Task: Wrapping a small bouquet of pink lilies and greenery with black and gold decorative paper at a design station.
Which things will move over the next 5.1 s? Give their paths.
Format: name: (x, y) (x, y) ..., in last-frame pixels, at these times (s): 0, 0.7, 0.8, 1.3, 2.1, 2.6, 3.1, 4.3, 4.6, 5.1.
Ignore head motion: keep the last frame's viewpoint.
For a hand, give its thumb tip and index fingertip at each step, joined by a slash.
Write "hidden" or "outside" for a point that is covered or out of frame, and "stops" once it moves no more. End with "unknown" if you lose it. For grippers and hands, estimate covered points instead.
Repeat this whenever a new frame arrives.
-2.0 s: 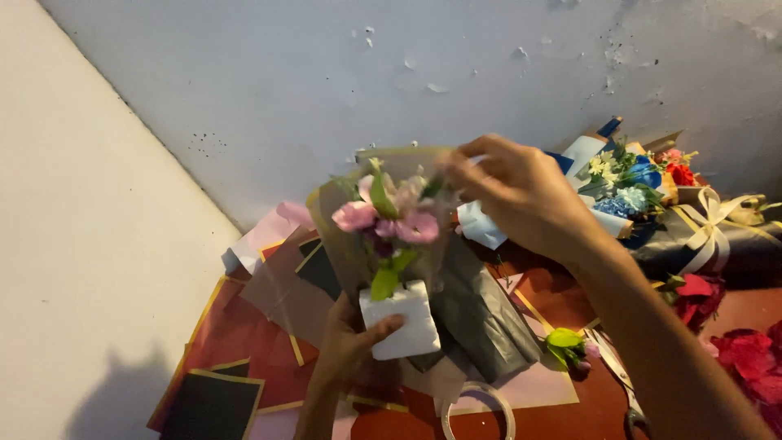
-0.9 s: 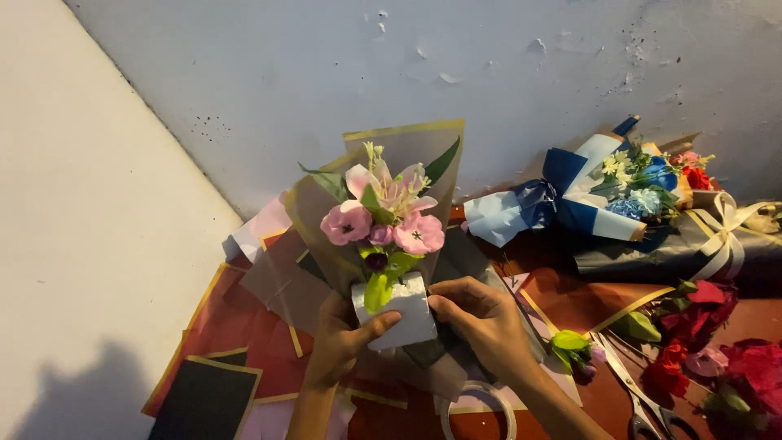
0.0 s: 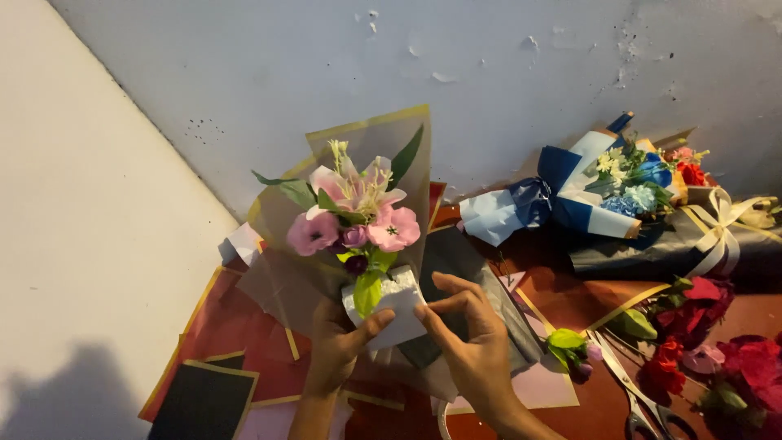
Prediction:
pink lily bouquet with white foam base and translucent wrap: (364, 247) (360, 238) (362, 238) (366, 235) (371, 235) (395, 244) (360, 283) (378, 261) (371, 273) (362, 279)
left hand: (390, 313)/(378, 281) (392, 314)/(381, 285) (391, 318)/(382, 286) (388, 310)/(377, 276) (398, 304)/(382, 276) (395, 316)/(389, 272) (340, 295)/(338, 267) (269, 283)/(338, 250) (352, 294)/(355, 275) (364, 291)/(366, 283)
right hand: (421, 311)/(423, 308) (443, 298)/(440, 280) (439, 295)/(429, 271) (414, 324)/(413, 275) (420, 313)/(425, 287) (423, 337)/(415, 300) (413, 362)/(405, 330) (425, 340)/(411, 303) (421, 343)/(408, 314) (417, 355)/(406, 314)

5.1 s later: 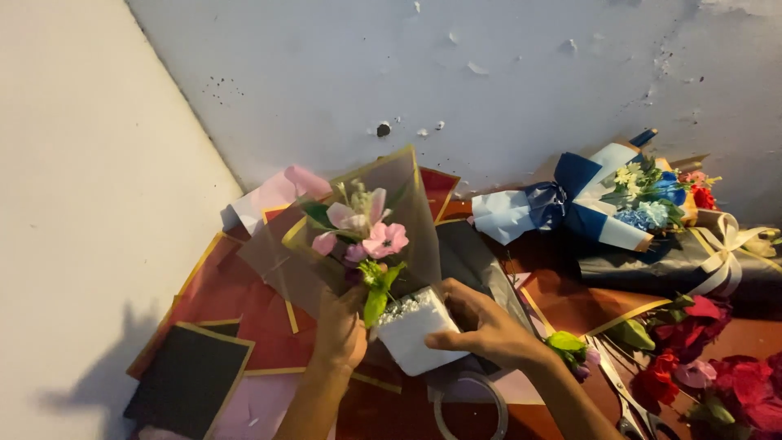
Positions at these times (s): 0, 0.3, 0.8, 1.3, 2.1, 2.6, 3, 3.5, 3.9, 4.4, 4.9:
pink lily bouquet with white foam base and translucent wrap: (376, 259) (399, 270) (421, 278) (426, 286) (438, 284) (433, 283) (397, 252) (358, 218) (380, 227) (388, 230) (402, 229)
folded black wrapping sheet with gold edge: (477, 269) (477, 269) (477, 269) (477, 269) (477, 269) (477, 269) (477, 269) (453, 279) (473, 261) (484, 266) (504, 255)
left hand: (377, 271)/(379, 263) (388, 289)/(386, 261) (401, 310)/(386, 321) (396, 309)/(367, 323) (401, 254)/(423, 208) (417, 356)/(372, 279) (419, 325)/(387, 287) (382, 281)/(366, 255) (406, 300)/(401, 273) (402, 308)/(388, 264) (421, 318)/(394, 269)
right hand: (426, 339)/(416, 299) (437, 318)/(428, 271) (443, 304)/(440, 284) (448, 301)/(445, 297) (448, 262)/(456, 253) (449, 307)/(451, 279) (477, 306)/(498, 277) (483, 297)/(487, 291) (498, 298)/(504, 258) (485, 291)/(487, 279) (490, 286)/(484, 290)

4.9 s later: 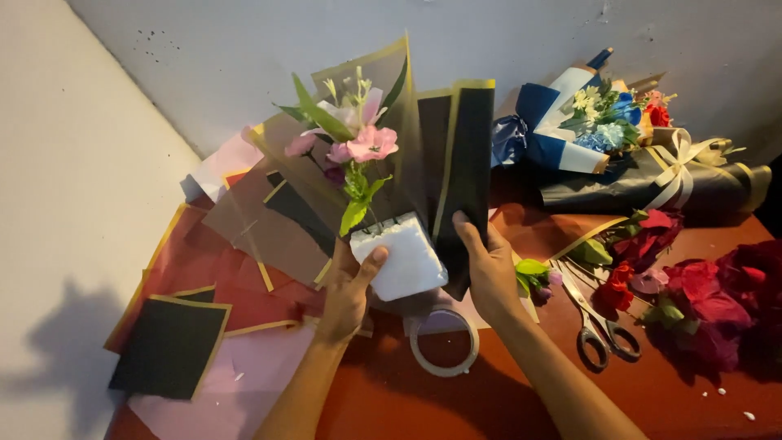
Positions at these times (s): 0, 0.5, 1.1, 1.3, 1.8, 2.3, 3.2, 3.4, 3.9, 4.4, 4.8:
pink lily bouquet with white foam base and translucent wrap: (360, 174) (358, 176) (372, 181) (375, 185) (388, 193) (382, 194) (369, 186) (342, 175) (372, 226) (362, 214) (362, 214)
folded black wrapping sheet with gold edge: (457, 183) (462, 179) (458, 183) (462, 184) (482, 199) (484, 192) (469, 192) (499, 188) (517, 189) (432, 186) (379, 198)
left hand: (388, 259)/(358, 215) (385, 260)/(351, 215) (405, 272)/(364, 222) (410, 277)/(366, 222) (414, 271)/(373, 217) (420, 279)/(401, 260) (416, 265)/(391, 243) (398, 250)/(376, 251) (369, 234)/(332, 244) (412, 183)/(393, 166) (373, 186)/(364, 181)
right hand: (451, 219)/(446, 224) (448, 231)/(435, 260) (434, 251)/(429, 236) (433, 257)/(434, 228) (438, 253)/(430, 247) (433, 258)/(433, 252) (438, 256)/(425, 235) (454, 222)/(439, 245) (459, 207)/(459, 227) (410, 262)/(425, 278) (401, 291)/(409, 289)

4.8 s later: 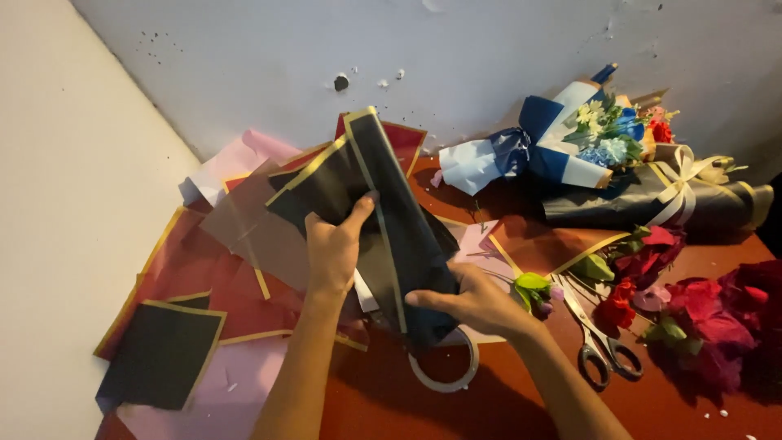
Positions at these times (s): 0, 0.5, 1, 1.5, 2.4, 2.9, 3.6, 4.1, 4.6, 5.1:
pink lily bouquet with white foam base and translucent wrap: (364, 288) (364, 288) (364, 288) (364, 288) (371, 232) (378, 219) (398, 184) (398, 198) (391, 193) (387, 192)
folded black wrapping sheet with gold edge: (393, 226) (416, 190) (458, 206) (491, 233) (455, 186) (463, 187) (485, 175) (499, 202) (483, 178) (472, 176)
left hand: (376, 197)/(366, 190) (432, 241)/(425, 260) (458, 281)/(439, 297) (443, 321)/(429, 330) (370, 258)/(334, 275) (403, 267)/(362, 267) (433, 281)/(389, 244) (422, 285)/(406, 257) (439, 292)/(405, 250) (443, 294)/(394, 242)
right hand: (402, 305)/(410, 303) (414, 270)/(425, 288) (448, 242)/(451, 230) (541, 199)/(521, 227) (450, 251)/(446, 237) (453, 251)/(445, 228) (468, 270)/(465, 242) (453, 267)/(454, 228) (451, 282)/(437, 257) (461, 277)/(439, 239)

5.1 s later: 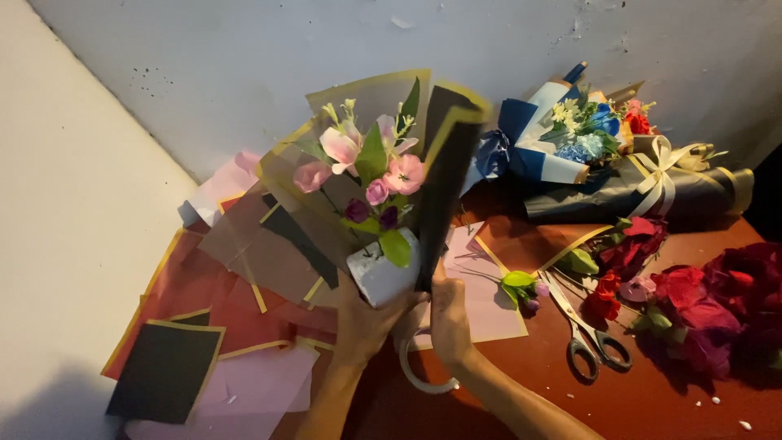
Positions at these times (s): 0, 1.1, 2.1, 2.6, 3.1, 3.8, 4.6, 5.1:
pink lily bouquet with white foam base and translucent wrap: (364, 198) (375, 199) (368, 203) (359, 198) (354, 196) (339, 191) (311, 184) (335, 192)
folded black wrapping sheet with gold edge: (447, 177) (479, 188) (470, 201) (463, 189) (464, 180) (436, 183) (418, 173) (440, 172)
left hand: (422, 291)/(374, 245) (417, 303)/(376, 261) (407, 295)/(363, 255) (411, 296)/(367, 258) (407, 279)/(355, 238) (397, 283)/(375, 260) (376, 271)/(348, 245) (394, 271)/(347, 239)
right hand: (442, 274)/(422, 240) (429, 272)/(421, 244) (414, 277)/(414, 242) (415, 276)/(401, 257) (419, 266)/(422, 242) (422, 258)/(419, 264) (433, 254)/(443, 229) (438, 251)/(449, 239)

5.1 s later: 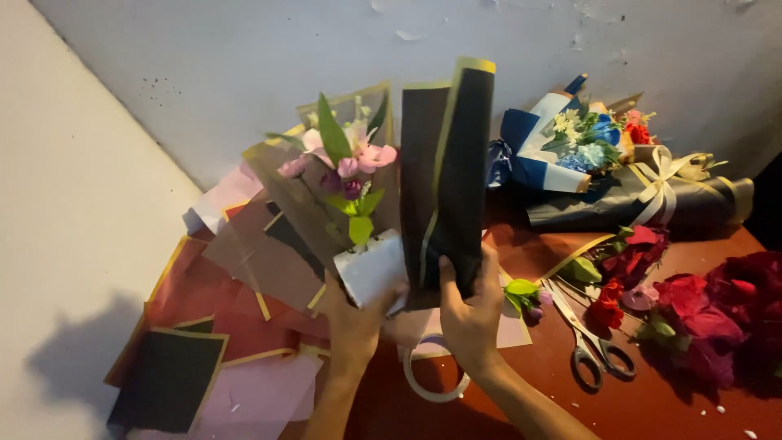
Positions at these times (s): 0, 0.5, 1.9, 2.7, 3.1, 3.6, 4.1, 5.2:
pink lily bouquet with white foam base and translucent wrap: (345, 202) (350, 200) (334, 200) (353, 203) (369, 204) (359, 204) (368, 211) (366, 213)
folded black wrapping sheet with gold edge: (447, 183) (450, 182) (410, 180) (489, 179) (486, 187) (456, 188) (473, 180) (474, 179)
left hand: (402, 281)/(354, 248) (410, 291)/(364, 259) (396, 284)/(356, 251) (399, 292)/(367, 259) (406, 282)/(362, 249) (406, 284)/(365, 254) (415, 301)/(391, 273) (397, 306)/(375, 271)
right hand: (445, 261)/(456, 250) (435, 269)/(452, 259) (406, 282)/(429, 251) (440, 257)/(452, 277) (423, 267)/(433, 290) (419, 275)/(437, 306) (446, 274)/(436, 270) (430, 276)/(431, 268)

